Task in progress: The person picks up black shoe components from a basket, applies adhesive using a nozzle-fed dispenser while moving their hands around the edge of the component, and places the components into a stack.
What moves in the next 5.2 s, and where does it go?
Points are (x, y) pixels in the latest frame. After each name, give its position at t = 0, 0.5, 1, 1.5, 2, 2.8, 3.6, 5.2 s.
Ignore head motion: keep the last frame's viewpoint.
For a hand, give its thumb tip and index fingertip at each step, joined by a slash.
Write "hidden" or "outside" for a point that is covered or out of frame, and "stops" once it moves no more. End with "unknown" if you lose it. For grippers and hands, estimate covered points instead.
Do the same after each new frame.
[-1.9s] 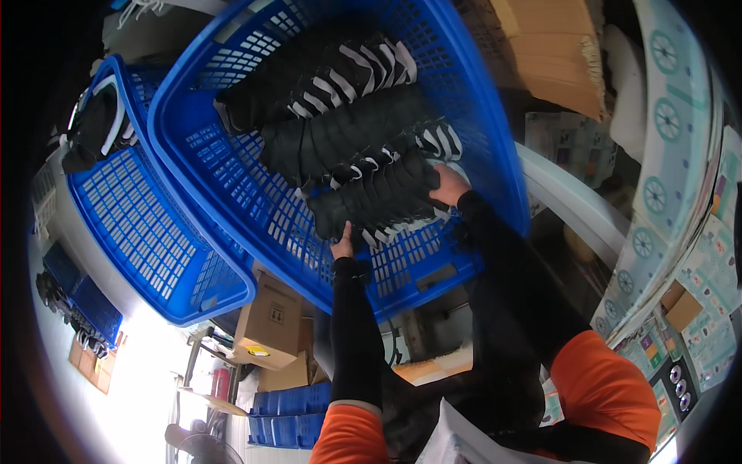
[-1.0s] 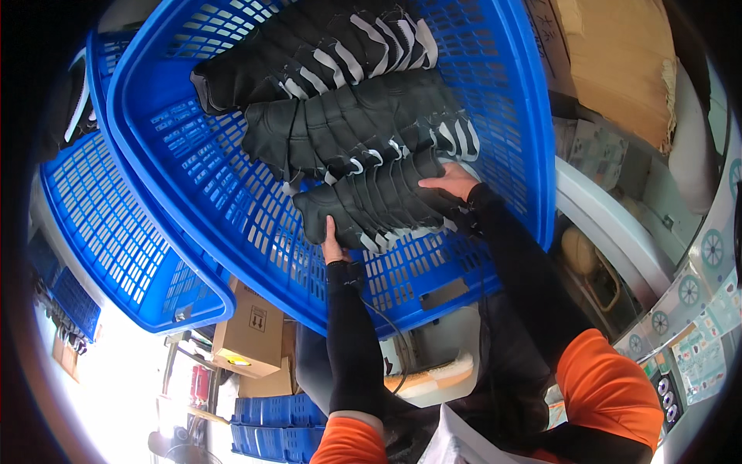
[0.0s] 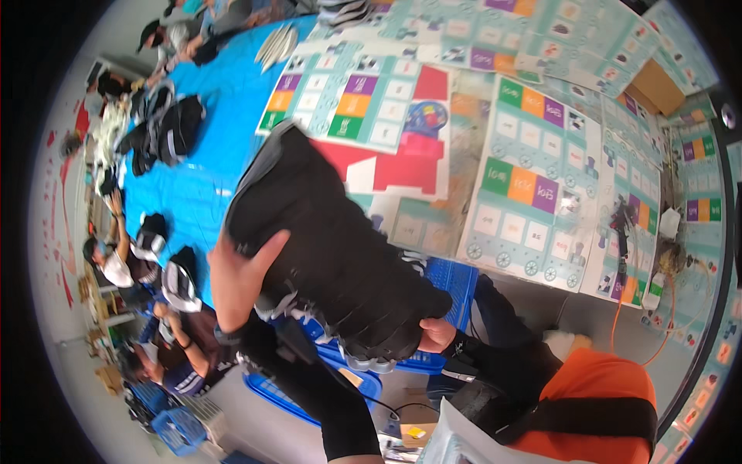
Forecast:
stack of black shoe uppers: (330, 255) (425, 151) (418, 144) stops
black shoe upper with grey lining: hidden hidden (373, 258) (397, 258) (400, 354) (462, 446) (523, 411) (603, 247)
left hand: (282, 235)/(258, 209) (452, 87)/(425, 61) (369, 270)/(371, 277) (392, 269)/(400, 266) (376, 370)/(384, 374) (452, 462)/(451, 451) (490, 422)/(487, 418) (610, 276)/(605, 244)
right hand: (418, 322)/(391, 302) (415, 240)/(401, 245) (461, 219)/(452, 183) (435, 221)/(410, 194) (447, 412)/(456, 396) (503, 419)/(480, 437) (549, 372)/(548, 371) (611, 244)/(601, 228)

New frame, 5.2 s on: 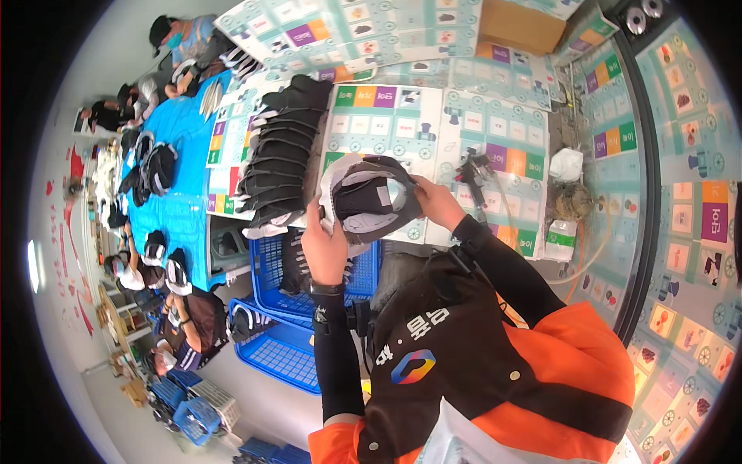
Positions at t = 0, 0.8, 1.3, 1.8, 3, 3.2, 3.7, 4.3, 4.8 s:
black shoe upper with grey lining: (369, 197) (367, 207) (377, 213) (353, 183) (378, 164) (383, 164) (375, 164) (379, 163) (390, 175)
adhesive spray gun with hose: (472, 173) (472, 173) (472, 173) (472, 173) (472, 173) (476, 173) (470, 169) (443, 190) (425, 200)
left hand: (336, 217)/(317, 195) (336, 180)/(348, 171) (340, 170)/(359, 167) (300, 165)/(307, 158) (390, 180)/(386, 173) (410, 181)/(401, 174) (405, 179)/(393, 169) (396, 179)/(391, 162) (393, 178)/(390, 163)
right hand: (416, 194)/(411, 181) (409, 173)/(409, 174) (404, 176)/(402, 169) (406, 171)/(404, 174) (467, 193)/(480, 174) (478, 186)/(491, 164) (474, 180)/(486, 162) (447, 207)/(444, 206) (426, 210)/(425, 210)

